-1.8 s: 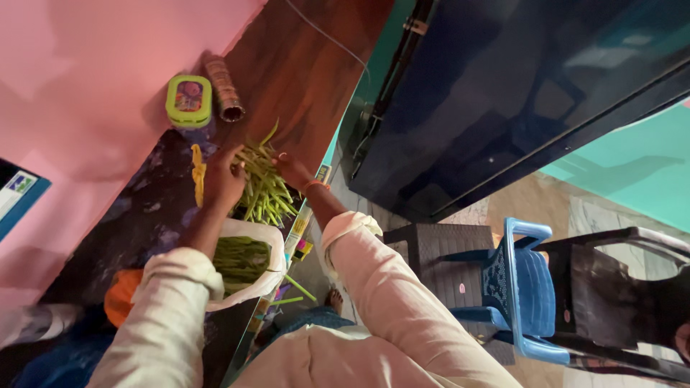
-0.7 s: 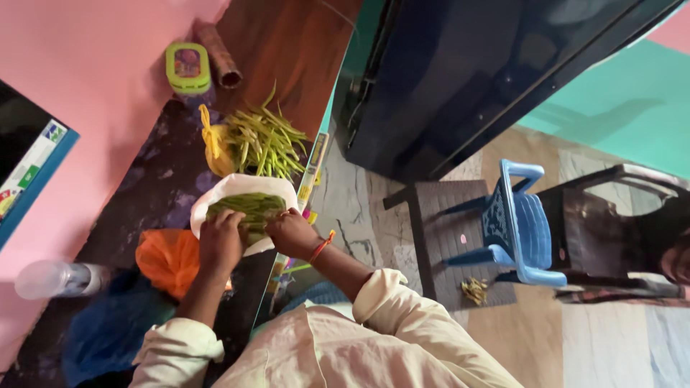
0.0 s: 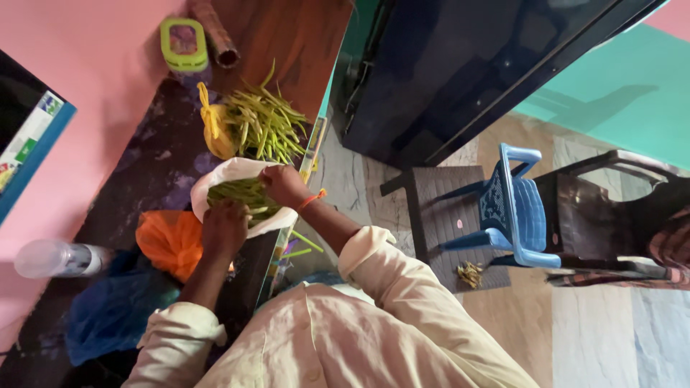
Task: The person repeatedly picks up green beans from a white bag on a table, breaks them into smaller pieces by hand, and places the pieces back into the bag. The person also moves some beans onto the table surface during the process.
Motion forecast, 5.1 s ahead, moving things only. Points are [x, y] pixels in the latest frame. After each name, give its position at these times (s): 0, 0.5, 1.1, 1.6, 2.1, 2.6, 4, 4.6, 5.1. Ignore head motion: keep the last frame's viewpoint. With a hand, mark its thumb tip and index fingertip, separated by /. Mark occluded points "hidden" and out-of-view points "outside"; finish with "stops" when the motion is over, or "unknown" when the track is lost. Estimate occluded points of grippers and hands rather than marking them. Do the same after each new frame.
few pale green beans: hidden hidden hidden hidden hidden [240, 191] [228, 171] [257, 124] [271, 70]
left hand: [247, 217]/[244, 211] [241, 223]/[249, 206] [235, 221]/[229, 199] [234, 220]/[228, 201] [234, 209]/[220, 189] [220, 199]/[202, 182] [208, 175]/[210, 166] [216, 169]/[210, 169] [230, 113]/[223, 111]
right hand: [265, 186]/[263, 182] [255, 202]/[259, 187] [250, 215]/[250, 189] [255, 214]/[253, 186] [263, 199]/[258, 192] [270, 193]/[263, 182] [247, 175]/[243, 167] [260, 152]/[258, 151] [273, 102]/[272, 104]

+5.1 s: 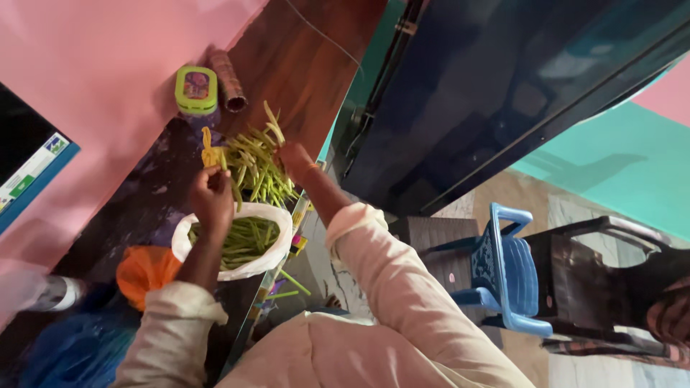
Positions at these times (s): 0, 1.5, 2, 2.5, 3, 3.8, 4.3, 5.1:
white plastic bag: [235, 241] [235, 241] [222, 253] [225, 251] [223, 249] [218, 253] [221, 253] [223, 250]
left hand: [228, 171]/[221, 168] [236, 227]/[235, 220] [276, 257]/[246, 237] [259, 245]/[239, 228] [231, 247]/[216, 232] [222, 286]/[208, 283] [222, 287]/[210, 278] [222, 285]/[203, 274]
right hand: [274, 156]/[272, 158] [265, 215]/[261, 213] [285, 256]/[282, 256] [289, 251]/[284, 252] [257, 251]/[244, 244] [228, 276]/[224, 247] [224, 271]/[226, 244] [235, 244]/[235, 235]

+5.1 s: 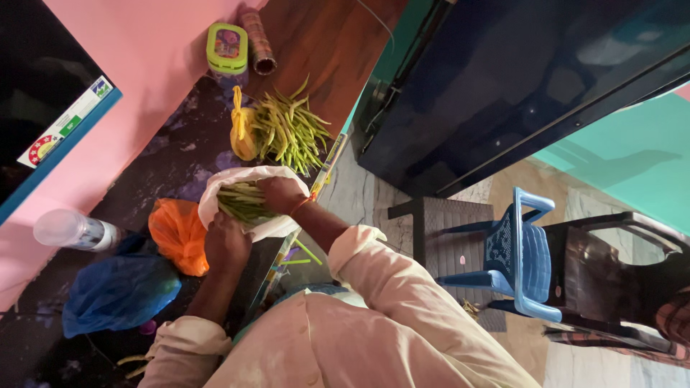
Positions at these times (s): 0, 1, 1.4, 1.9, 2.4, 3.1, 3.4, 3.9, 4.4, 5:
bunch of long green beans: hidden [273, 146] [260, 155] [255, 155] [243, 172] [237, 176] [221, 177] [207, 168] [276, 193] [243, 160]
left hand: [251, 235]/[234, 223] [261, 202]/[258, 195] [260, 204]/[255, 200] [266, 174]/[252, 161] [257, 171]/[259, 165] [250, 178]/[250, 176] [239, 178]/[237, 173] [229, 169]/[222, 169] [271, 204]/[274, 188] [270, 162]/[267, 161]
right hand: [263, 199]/[264, 190] [279, 176]/[272, 169] [269, 184]/[265, 180] [267, 183]/[260, 173] [265, 193]/[265, 173] [265, 189]/[275, 182] [271, 173]/[270, 171] [299, 152]/[295, 152] [312, 157]/[310, 160] [271, 166]/[271, 165]

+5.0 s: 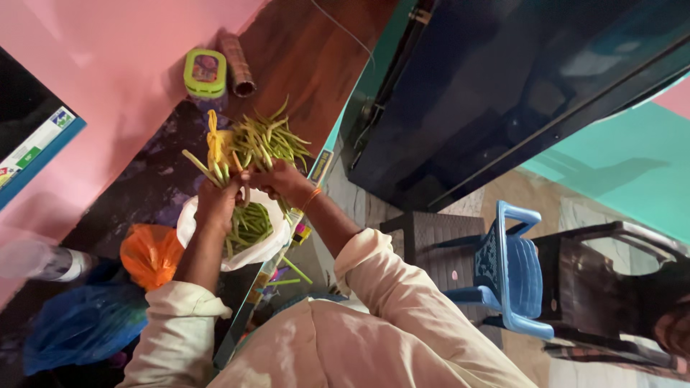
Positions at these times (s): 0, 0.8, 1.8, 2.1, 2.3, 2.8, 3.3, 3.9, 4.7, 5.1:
bunch of long green beans: [219, 175] [223, 167] [241, 117] [241, 112] [240, 109] [242, 109] [245, 107] [257, 112] hidden hidden
left hand: [246, 175]/[244, 174] [208, 149]/[226, 153] [242, 119]/[238, 119] [245, 119]/[246, 112] [246, 114]/[247, 106] [239, 115]/[240, 106] [253, 114]/[249, 101] [255, 119]/[244, 101] [249, 118]/[238, 99] [223, 153]/[215, 140]
right hand: [247, 179]/[248, 178] [243, 167]/[246, 168] [250, 127]/[261, 125] [258, 108]/[259, 113] [257, 113]/[254, 113] [247, 106]/[251, 110] [258, 81]/[244, 93] [268, 132]/[262, 128] [303, 144]/[305, 141] [305, 141]/[305, 140]

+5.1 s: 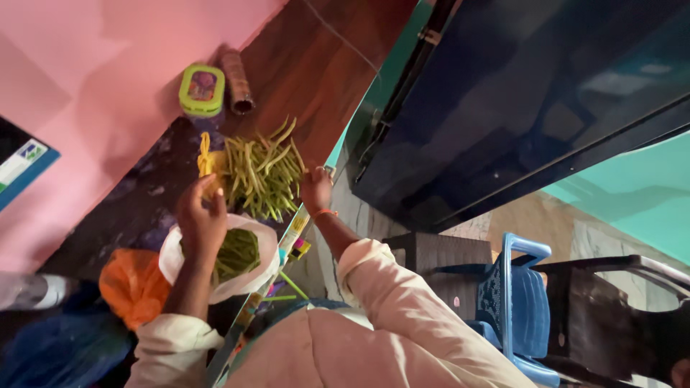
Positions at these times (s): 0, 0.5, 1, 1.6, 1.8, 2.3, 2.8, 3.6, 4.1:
white plastic bag: [222, 257] [221, 257] [214, 257] [216, 260] [216, 258] [209, 255] [214, 260] [211, 267] [207, 266]
handful of green beans: hidden hidden hidden hidden [221, 238] [219, 235] [227, 216] [220, 218] [203, 248]
left hand: [218, 191]/[212, 177] [207, 242]/[208, 234] [202, 251]/[185, 227] [203, 250]/[192, 229] [201, 246]/[190, 227] [182, 235]/[182, 226] [167, 234]/[188, 225] [172, 235]/[188, 226] [161, 235]/[175, 230]
right hand: [306, 171]/[306, 170] [239, 248]/[240, 243] [227, 264]/[234, 232] [229, 264]/[232, 237] [235, 245]/[236, 234] [243, 245]/[242, 228] [238, 237]/[232, 218] [231, 239]/[224, 223] [223, 262]/[224, 236]

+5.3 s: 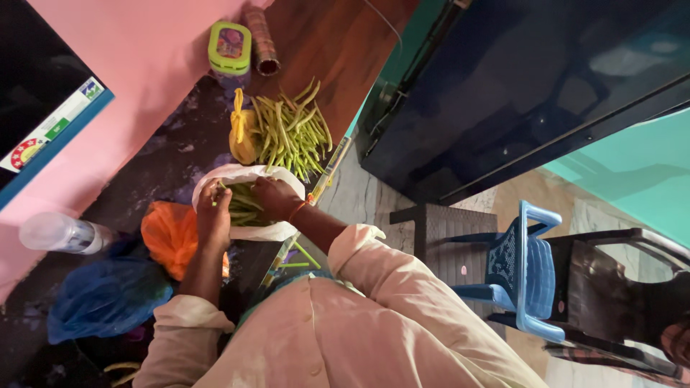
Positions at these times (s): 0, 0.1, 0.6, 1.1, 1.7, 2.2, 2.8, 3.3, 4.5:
handful of green beans: [239, 198] [240, 200] [260, 169] [258, 172] [255, 177] hidden hidden hidden hidden
left hand: [229, 193]/[220, 181] [230, 192]/[219, 181] [237, 196]/[220, 184] [247, 208]/[232, 190] [248, 181]/[237, 168] [242, 232]/[227, 207] [230, 222]/[223, 198] [244, 237]/[244, 233] [222, 242]/[205, 212]
right hand: [263, 212]/[254, 194] [263, 211]/[258, 195] [257, 183]/[255, 179] [257, 187]/[254, 181] [260, 203]/[266, 180] [272, 234]/[271, 228] [284, 234]/[277, 228] [288, 224]/[280, 221] [253, 222]/[245, 218]

